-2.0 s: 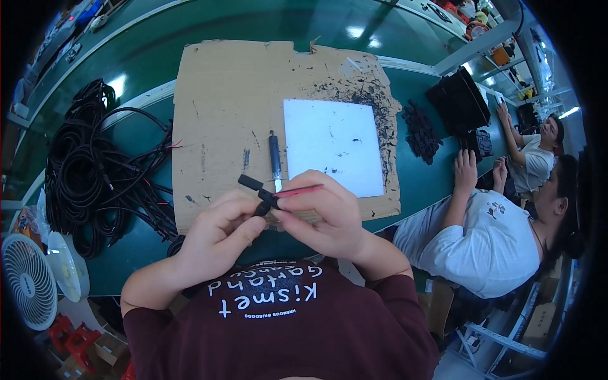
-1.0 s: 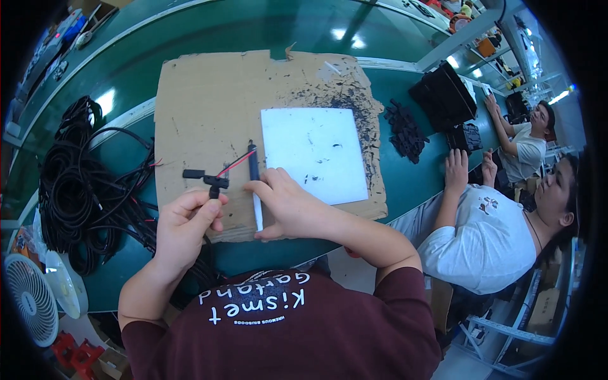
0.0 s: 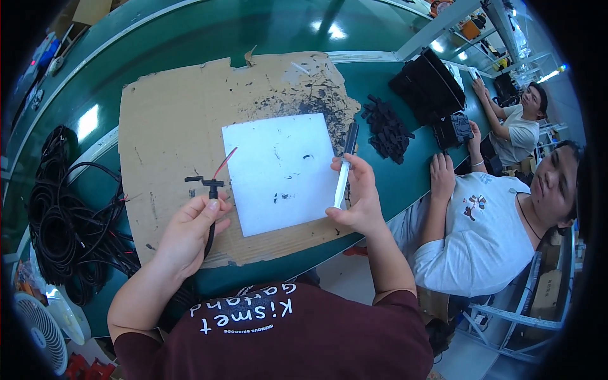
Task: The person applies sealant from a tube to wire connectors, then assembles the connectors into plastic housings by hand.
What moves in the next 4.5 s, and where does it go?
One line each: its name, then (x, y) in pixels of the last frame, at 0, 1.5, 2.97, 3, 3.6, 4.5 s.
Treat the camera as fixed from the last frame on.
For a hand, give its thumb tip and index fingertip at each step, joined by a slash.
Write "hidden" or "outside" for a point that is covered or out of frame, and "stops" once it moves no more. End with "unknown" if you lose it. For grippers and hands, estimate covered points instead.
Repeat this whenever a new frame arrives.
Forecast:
black coiled corrugated cable with connector: (213, 190) (196, 181) (197, 179) (197, 180) (196, 178) (193, 188)
syringe of black sealant: (346, 165) (297, 191) (319, 179) (313, 185) (303, 226) (311, 184)
white square foam pad: (280, 173) (241, 186) (240, 188) (240, 188) (244, 191) (239, 192)
left hand: (212, 198)/(221, 208) (197, 186)/(205, 202) (199, 185)/(207, 198) (199, 185)/(207, 198) (199, 185)/(206, 197) (194, 195)/(202, 205)
right hand: (324, 212)/(345, 155) (316, 230)/(292, 181) (376, 160)/(325, 163) (367, 170)/(320, 168) (321, 265)/(298, 219) (314, 207)/(309, 163)

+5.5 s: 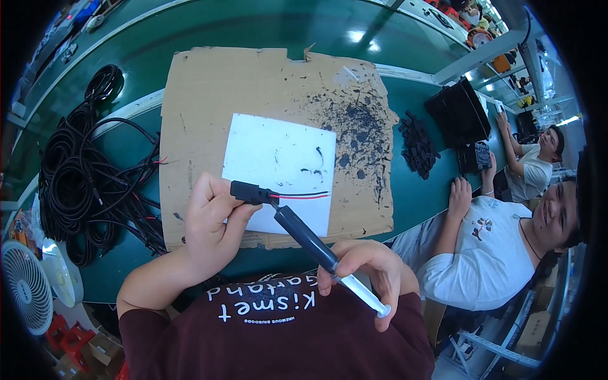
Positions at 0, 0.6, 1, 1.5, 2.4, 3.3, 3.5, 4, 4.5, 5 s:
black coiled corrugated cable with connector: (250, 194) (257, 194) (256, 196) (261, 200) hidden (260, 217) (260, 219) (263, 218) (263, 218) (261, 213)
syringe of black sealant: (328, 258) (333, 258) (331, 259) (331, 265) (333, 269) (336, 271) (338, 273) (339, 273) (341, 273) (423, 217)
right hand: (384, 329)/(336, 269) (391, 331)/(340, 268) (390, 333)/(340, 271) (385, 338)/(331, 283) (384, 339)/(338, 289) (397, 339)/(344, 290) (398, 339)/(344, 291) (403, 338)/(347, 292) (404, 337)/(347, 290) (449, 295)/(424, 226)

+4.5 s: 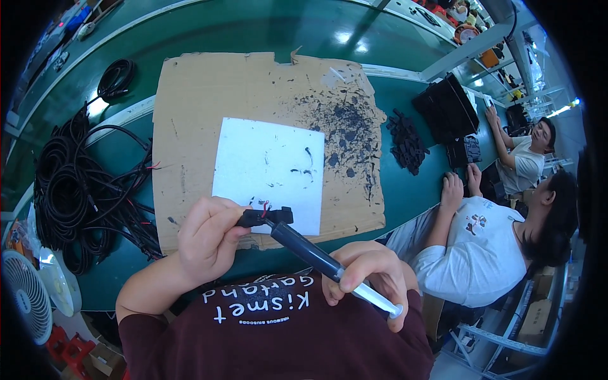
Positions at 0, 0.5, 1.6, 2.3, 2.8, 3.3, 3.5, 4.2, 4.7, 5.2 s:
black coiled corrugated cable with connector: (255, 218) (252, 213) (210, 167) (235, 157) (192, 235) (196, 241) (207, 247) (362, 259) (359, 253) (407, 251)
syringe of black sealant: (333, 268) (411, 210) (337, 192) (338, 187) stops
left hand: (244, 224)/(245, 209) (240, 224)/(241, 212) (209, 184)/(220, 179) (231, 169)/(229, 176) (254, 188)/(247, 191) (179, 310)/(182, 293) (168, 304)/(171, 294) (301, 286)/(318, 280) (306, 274)/(328, 268) (398, 246)/(407, 230)
right hand: (400, 330)/(340, 284) (443, 286)/(413, 219) (361, 219)/(338, 202) (248, 243)/(238, 233) (241, 239)/(229, 218) (262, 248)/(259, 237) (274, 247)/(273, 236) (446, 231)/(450, 228) (403, 251)/(418, 254) (393, 252)/(411, 256)

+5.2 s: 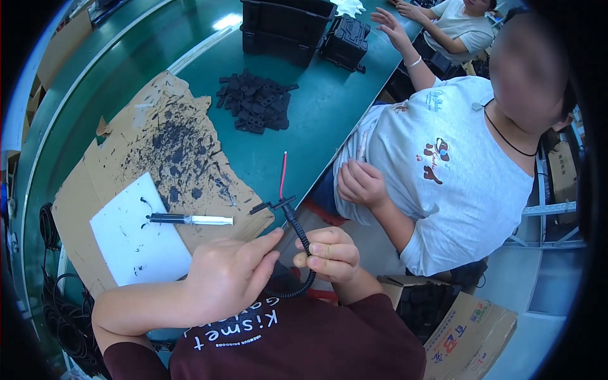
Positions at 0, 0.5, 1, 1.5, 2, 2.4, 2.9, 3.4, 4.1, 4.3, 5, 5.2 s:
black coiled corrugated cable with connector: (306, 249) (249, 248) (239, 263) (277, 259) (277, 260) (274, 265) (276, 266) (273, 265) (235, 271) (235, 272) (270, 246) (250, 140)
left hand: (273, 260)/(276, 231) (243, 251)/(252, 251) (232, 269)/(240, 263) (249, 271)/(252, 257) (244, 266)/(253, 244) (244, 270)/(255, 241) (229, 258)/(233, 234) (236, 242)/(232, 229) (202, 320)/(211, 307) (202, 319)/(209, 309) (187, 273)/(210, 270) (185, 188)/(182, 142)
right hand: (290, 258)/(309, 258) (266, 282)/(252, 286) (253, 294)/(239, 302) (265, 272)/(281, 276) (266, 275)/(282, 281) (264, 280)/(281, 286) (264, 281)/(284, 288) (263, 281)/(282, 285) (274, 255)/(293, 262) (277, 249)/(297, 257) (396, 97)/(401, 96) (397, 70)/(400, 74)

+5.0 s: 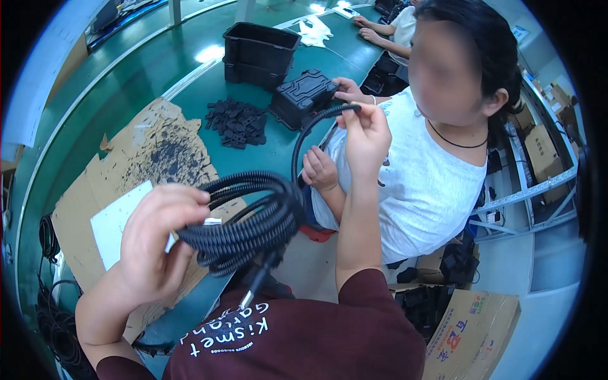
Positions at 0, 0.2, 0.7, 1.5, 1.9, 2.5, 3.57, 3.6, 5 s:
black coiled corrugated cable with connector: (252, 223) (235, 149) (242, 105) (239, 107) (229, 109) (229, 111) (221, 128) stops
left hand: (189, 238)/(209, 216) (191, 175)/(191, 143) (227, 108)/(227, 89) (222, 107)/(222, 93) (217, 108)/(216, 95) (215, 112)/(213, 100) (205, 141)/(205, 126) unknown
right hand: (348, 109)/(352, 108) (351, 88)/(354, 92) (348, 81)/(349, 84) (343, 84)/(342, 88) (342, 82)/(342, 86) (340, 82)/(342, 84) (329, 84)/(337, 83) (328, 84)/(336, 82) (299, 90)/(307, 90)

